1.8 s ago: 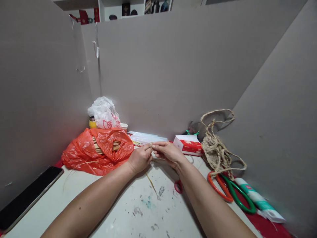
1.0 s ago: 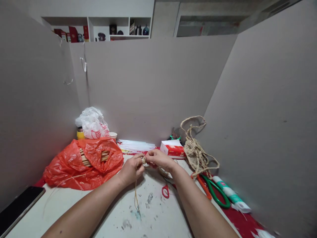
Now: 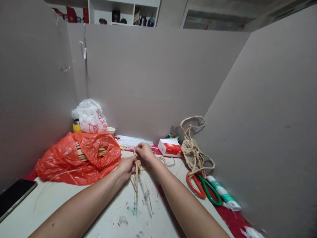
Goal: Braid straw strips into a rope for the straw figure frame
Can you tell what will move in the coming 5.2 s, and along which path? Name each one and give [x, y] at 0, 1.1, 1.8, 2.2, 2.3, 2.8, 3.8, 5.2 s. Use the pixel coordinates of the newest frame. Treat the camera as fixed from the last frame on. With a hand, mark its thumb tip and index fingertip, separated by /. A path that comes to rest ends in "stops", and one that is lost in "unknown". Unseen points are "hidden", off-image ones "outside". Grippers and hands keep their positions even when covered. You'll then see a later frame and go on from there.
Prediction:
left hand: [138, 161]/[138, 159] [136, 163]/[137, 162] [132, 161]/[134, 161] [131, 161]/[132, 162] [131, 161]/[132, 163] [136, 160]/[134, 163] [130, 173]/[128, 179] [138, 163]/[135, 167]
right hand: [137, 150]/[136, 151] [137, 154]/[139, 163] [132, 163]/[135, 163] [132, 165]/[131, 165] [132, 164]/[131, 166] [132, 160]/[137, 164] [132, 164]/[136, 165] [138, 165]/[138, 169]

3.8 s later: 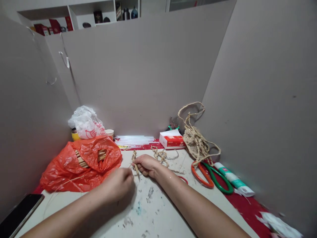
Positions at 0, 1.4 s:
left hand: [131, 173]/[130, 179] [139, 161]/[136, 165]

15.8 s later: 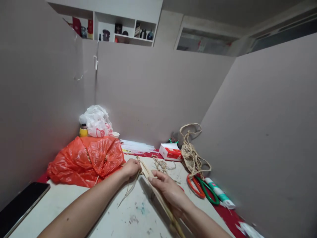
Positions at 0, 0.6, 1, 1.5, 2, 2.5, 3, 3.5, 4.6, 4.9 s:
wide dried straw husk: [158, 195] [141, 196] [137, 200] [144, 201] [145, 207] [156, 207] [160, 205] [136, 199] [134, 206] [132, 210]
right hand: [148, 176]/[148, 179] [138, 176]/[140, 178] [142, 173]/[142, 179] [137, 181]/[142, 182] [142, 179]/[143, 184] [147, 177]/[149, 178] [148, 175]/[151, 175] [142, 177]/[143, 176] [142, 177]/[146, 184] [143, 177]/[146, 183]

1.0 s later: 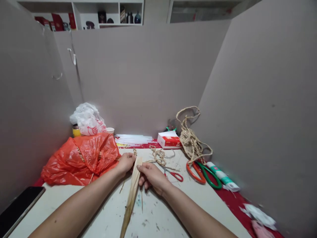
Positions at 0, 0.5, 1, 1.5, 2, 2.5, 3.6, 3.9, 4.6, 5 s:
wide dried straw husk: [132, 193] [138, 194] [139, 199] [150, 198] [152, 196] [129, 193] [128, 199] [126, 203] [146, 189] [132, 205]
right hand: [136, 166]/[137, 172] [132, 174]/[137, 175] [135, 172]/[137, 177] [139, 169]/[143, 170] [140, 167]/[145, 167] [134, 170]/[136, 169] [136, 170]/[141, 177] [137, 170]/[140, 175] [166, 144]/[169, 147] [132, 181]/[142, 183]

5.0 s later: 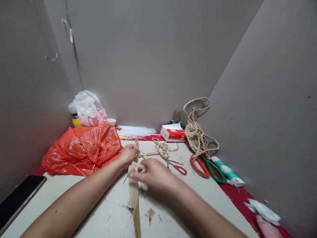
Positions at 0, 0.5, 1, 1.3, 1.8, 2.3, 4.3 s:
braided straw rope with loose strands: [137, 146] [136, 149] [136, 152] [136, 146] stops
wide dried straw husk: [134, 197] [145, 174] [80, 170] stops
narrow straw strip: [164, 162] [159, 172] [141, 162] [149, 187] [147, 194] [145, 184] [150, 160]
right hand: [135, 174]/[145, 176] [135, 157]/[136, 160] [126, 133]/[123, 137] [139, 154]/[142, 154] [136, 162]/[140, 164] [135, 160]/[140, 165] [223, 115]/[217, 112]

